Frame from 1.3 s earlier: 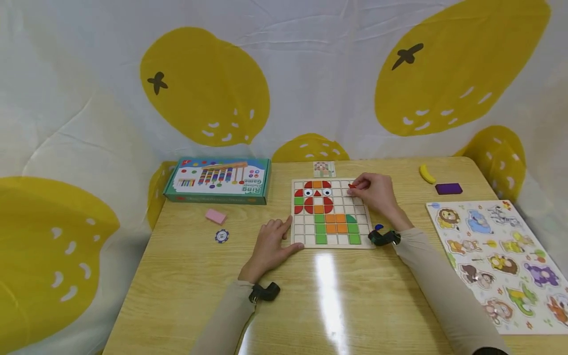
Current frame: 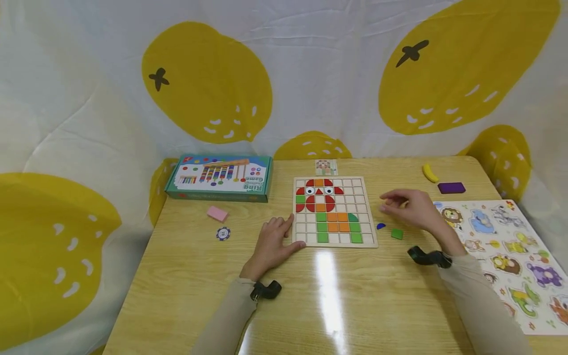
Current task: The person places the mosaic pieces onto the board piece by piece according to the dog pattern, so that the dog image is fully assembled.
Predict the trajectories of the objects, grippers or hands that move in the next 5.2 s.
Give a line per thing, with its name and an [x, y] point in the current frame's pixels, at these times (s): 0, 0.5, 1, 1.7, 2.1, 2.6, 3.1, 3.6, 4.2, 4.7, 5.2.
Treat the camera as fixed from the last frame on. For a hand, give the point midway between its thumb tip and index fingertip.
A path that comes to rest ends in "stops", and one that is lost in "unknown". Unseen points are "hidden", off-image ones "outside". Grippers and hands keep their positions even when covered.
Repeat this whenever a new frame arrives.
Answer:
green square mosaic piece: [397, 234] [397, 234] [395, 231] [363, 194] [342, 200] stops
red quarter-circle mosaic piece: hidden [415, 257] [394, 242] [394, 242] [394, 242] [394, 242] [394, 242] [394, 242] [376, 218] [342, 206] [342, 206]
right hand: [382, 205] [418, 259] [399, 232] [362, 195] [342, 201] [342, 199] [391, 222] [398, 244] [379, 221] [344, 208] [349, 206]

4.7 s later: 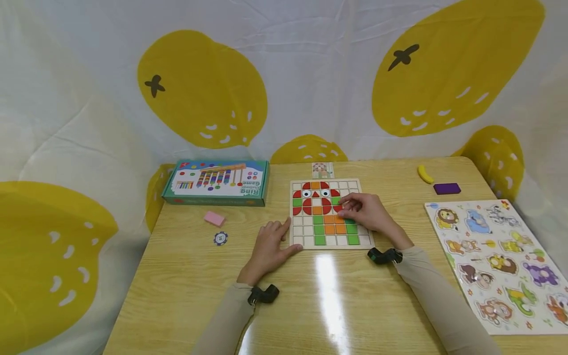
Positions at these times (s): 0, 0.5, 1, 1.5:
small blue semicircle mosaic piece: hidden hidden [377, 227] [373, 215]
right hand: [341, 210] [345, 208] [379, 228] [376, 217]

